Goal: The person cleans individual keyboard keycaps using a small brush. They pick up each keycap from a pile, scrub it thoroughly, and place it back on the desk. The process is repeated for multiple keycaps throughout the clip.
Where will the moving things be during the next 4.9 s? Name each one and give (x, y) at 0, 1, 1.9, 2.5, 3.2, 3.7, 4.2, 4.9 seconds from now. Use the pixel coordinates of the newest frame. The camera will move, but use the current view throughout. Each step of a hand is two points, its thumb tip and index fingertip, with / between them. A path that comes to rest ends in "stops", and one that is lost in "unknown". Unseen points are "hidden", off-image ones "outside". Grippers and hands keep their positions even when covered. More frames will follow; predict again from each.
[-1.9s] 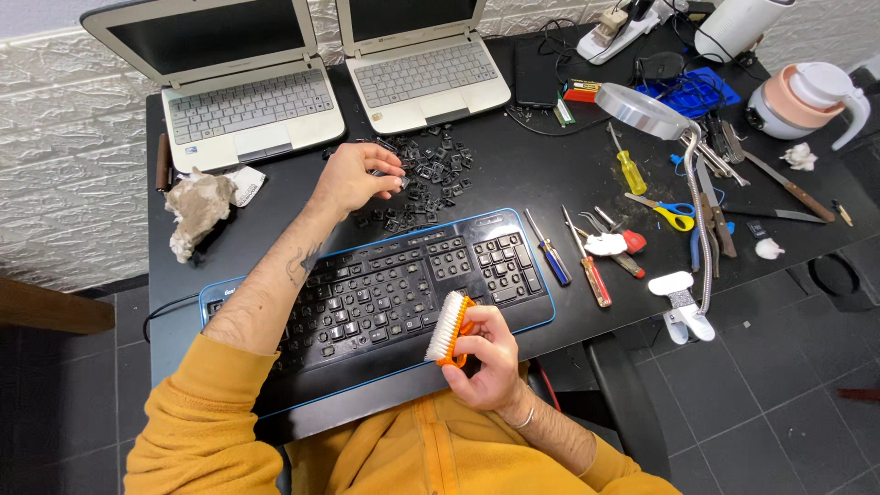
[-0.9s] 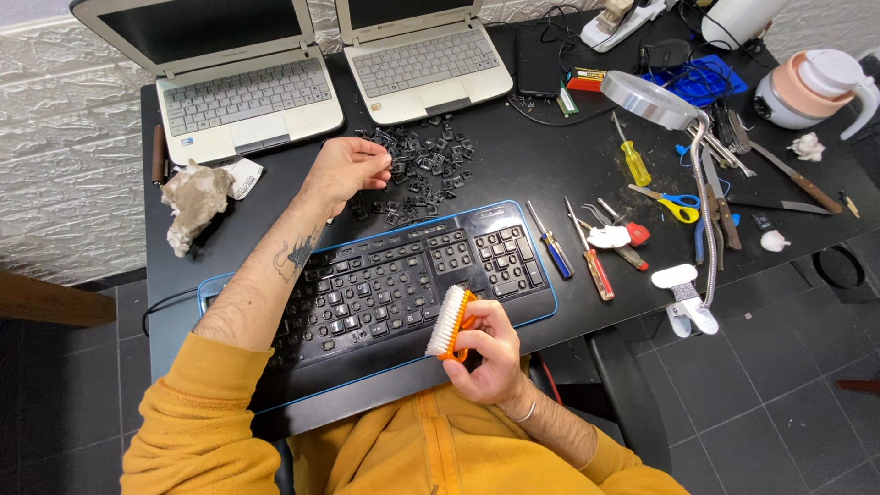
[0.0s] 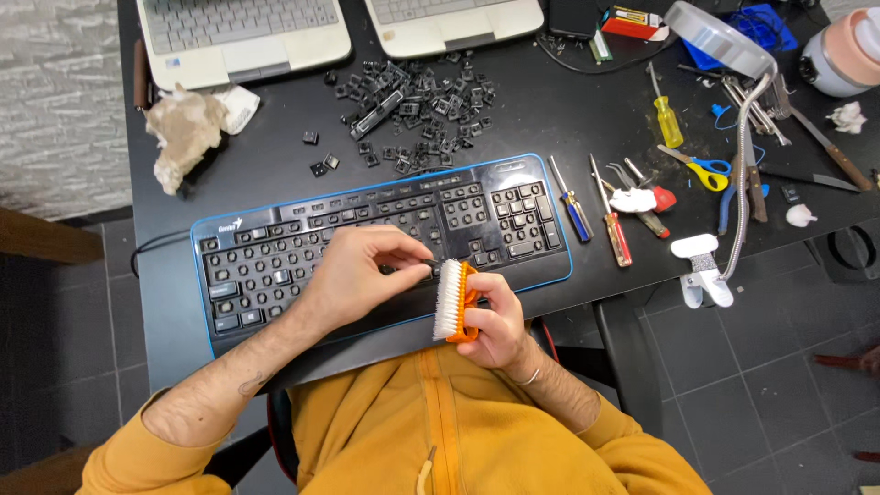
orange brush with white bristles: (455, 301) (457, 294) (461, 271) (451, 281) (458, 281) (445, 297) stops
small black keycap: (433, 264) (430, 267) (431, 280) (430, 281) (420, 270) (427, 275) stops
left hand: (429, 274)/(432, 253) (420, 271)/(430, 257) (428, 287)/(432, 276) (426, 289)/(433, 256) (417, 276)/(419, 256) (422, 281)/(431, 240) (422, 288)/(432, 259) (417, 274)/(431, 266)
right hand: (462, 351)/(461, 321) (466, 336)/(464, 315) (446, 309)/(457, 299) (443, 322)/(452, 308) (455, 315)/(461, 303) (451, 340)/(453, 318) (447, 326)/(453, 310) (455, 337)/(456, 316)

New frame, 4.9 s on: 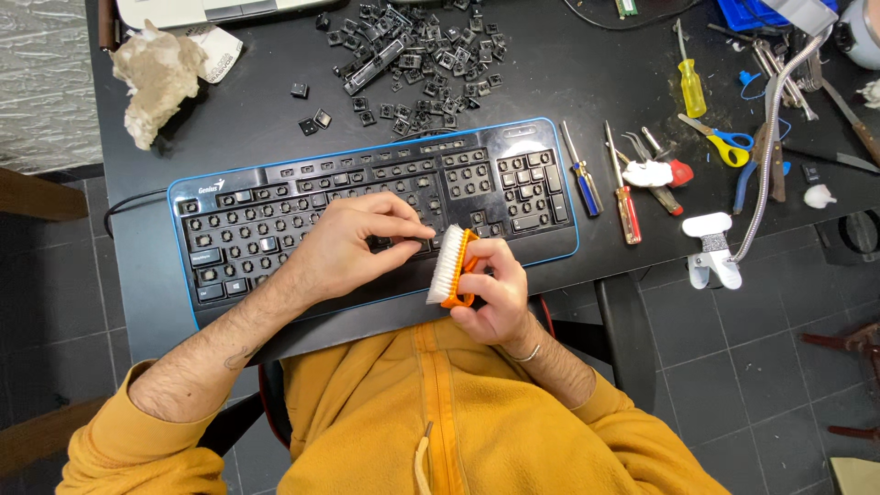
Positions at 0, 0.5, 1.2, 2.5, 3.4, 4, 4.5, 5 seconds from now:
orange brush with white bristles: (451, 267) (448, 252) (448, 259) (446, 255) (440, 272) (452, 261) (459, 244) (458, 247)
small black keycap: (426, 243) (429, 272) (423, 271) (427, 257) (427, 255) (426, 257) (418, 255) (361, 212)
left hand: (415, 243)/(431, 236) (420, 283)/(447, 242) (423, 277)/(437, 238) (425, 259)/(430, 244) (425, 252)/(436, 242) (424, 263)/(430, 251) (409, 253)/(418, 241) (350, 215)/(360, 208)
right hand: (454, 311)/(456, 289) (438, 297)/(447, 280) (434, 296)/(447, 287) (443, 300)/(443, 285) (444, 314)/(444, 296) (450, 301)/(452, 285) (443, 292)/(449, 278) (449, 286)/(458, 271)

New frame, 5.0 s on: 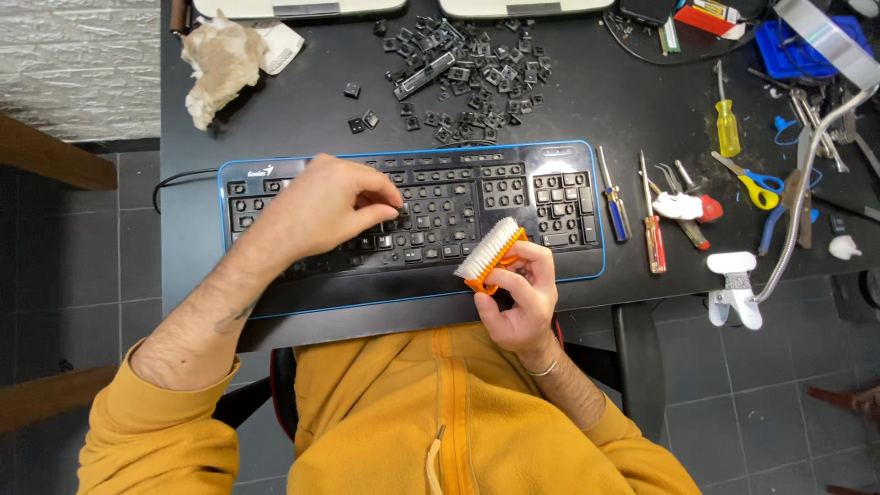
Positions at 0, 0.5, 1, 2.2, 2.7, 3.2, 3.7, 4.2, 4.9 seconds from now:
left hand: (390, 212)/(400, 207) (390, 206)/(404, 208) (389, 218)/(402, 206) (392, 231)/(397, 219) stops

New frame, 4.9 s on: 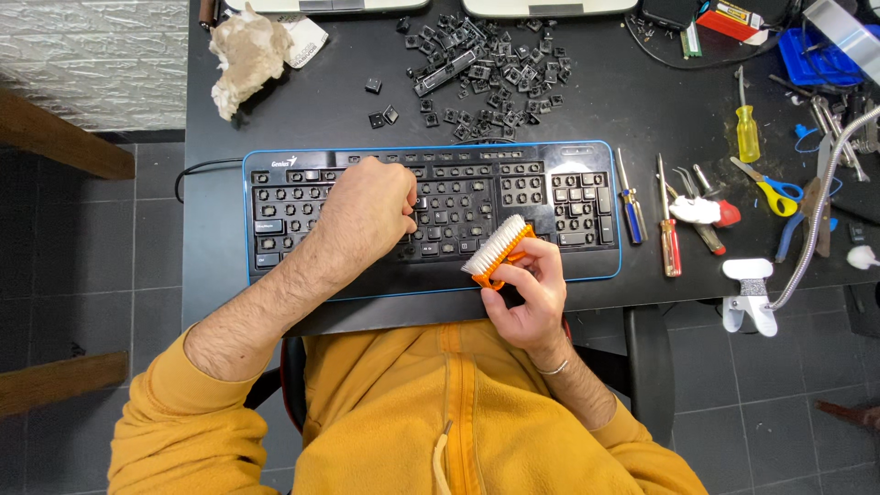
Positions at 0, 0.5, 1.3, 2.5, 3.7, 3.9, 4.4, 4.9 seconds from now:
orange brush with white bristles: (499, 252) (497, 251) (496, 252) (500, 252) (500, 254) (498, 257) (488, 266) (487, 268)
small black keycap: (390, 114) (390, 114) (390, 114) (390, 114) (402, 132) (437, 178) (487, 238) (486, 241)
left hand: (412, 231)/(408, 209) (412, 231)/(409, 210) (408, 220)/(408, 203) (401, 148)/(398, 125) (402, 138)/(408, 129) (433, 185)/(445, 167) (481, 239)/(494, 229) (482, 244)/(494, 236)
right hand: (486, 285)/(495, 272) (483, 285)/(491, 271) (483, 285)/(491, 273) (487, 284)/(494, 274) (488, 284)/(493, 278) (484, 293)/(492, 280) (483, 309)/(487, 287) (478, 306)/(482, 291)

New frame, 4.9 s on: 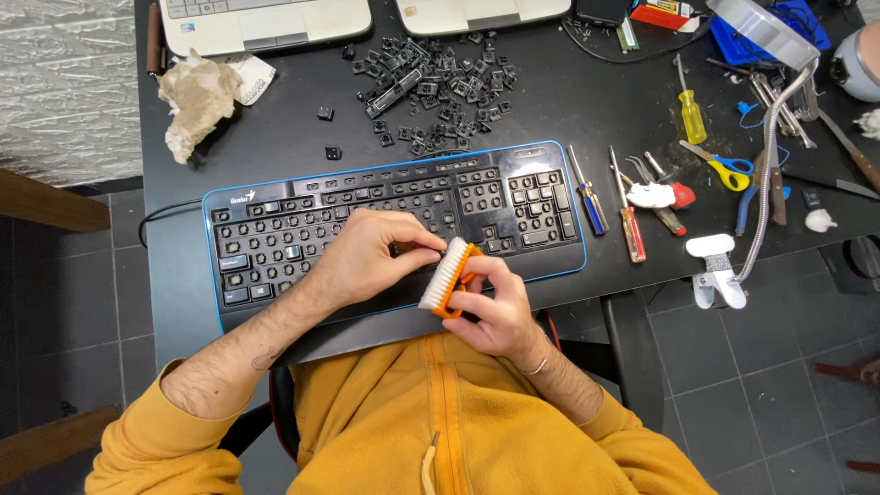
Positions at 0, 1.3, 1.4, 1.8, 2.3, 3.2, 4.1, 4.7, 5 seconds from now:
orange brush with white bristles: (450, 278) (468, 255) (458, 266) (456, 271) (476, 254) (460, 268) (456, 269) (464, 260) (443, 281)
small black keycap: (443, 253) (440, 253) (429, 239) (436, 242) (444, 270) (435, 253) (437, 266) (433, 269) (436, 258)
left hand: (440, 256)/(449, 247) (431, 258)/(439, 248) (426, 248)/(438, 234) (425, 247)/(436, 234) (437, 270)/(441, 269) (425, 254)/(440, 239) (435, 269)/(444, 259) (432, 271)/(435, 264) (433, 262)/(437, 257)
right hand: (445, 317)/(449, 300) (458, 287)/(464, 276) (454, 302)/(458, 287) (446, 313)/(453, 296) (462, 289)/(469, 281) (453, 308)/(459, 292) (446, 305)/(453, 292) (451, 297)/(458, 287) (436, 318)/(442, 304)

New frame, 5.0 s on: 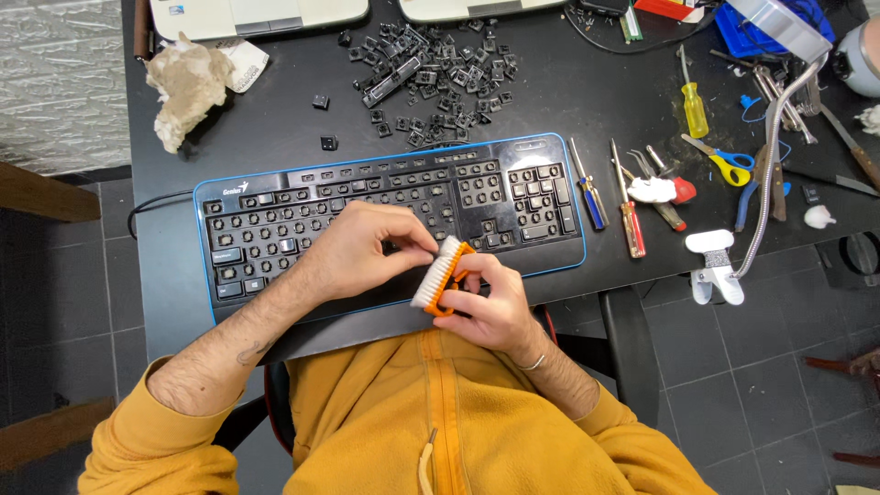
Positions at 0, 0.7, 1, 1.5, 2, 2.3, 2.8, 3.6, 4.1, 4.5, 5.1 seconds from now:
orange brush with white bristles: (443, 276) (451, 281) (450, 267) (454, 280) (467, 254) (462, 260) stops
small black keycap: (436, 253) (431, 239) (432, 260) (437, 258) (430, 264) (393, 227) (390, 242) (381, 247) (383, 248) hidden hidden
left hand: (432, 257)/(438, 252) (426, 244)/(437, 229) (433, 267)/(440, 249) (432, 262)/(437, 255) (427, 270)/(430, 252) (385, 224)/(394, 223) (386, 241)/(394, 240) (381, 254)/(387, 238) (383, 256)/(386, 243) (378, 254)/(384, 245) (377, 257)/(385, 236)
right hand: (435, 314)/(442, 299) (457, 327)/(455, 304) (443, 312)/(448, 294) (460, 324)/(460, 302) (462, 291)/(465, 277) (463, 298)/(465, 281) (460, 296)/(464, 279) (461, 300)/(465, 280) stops

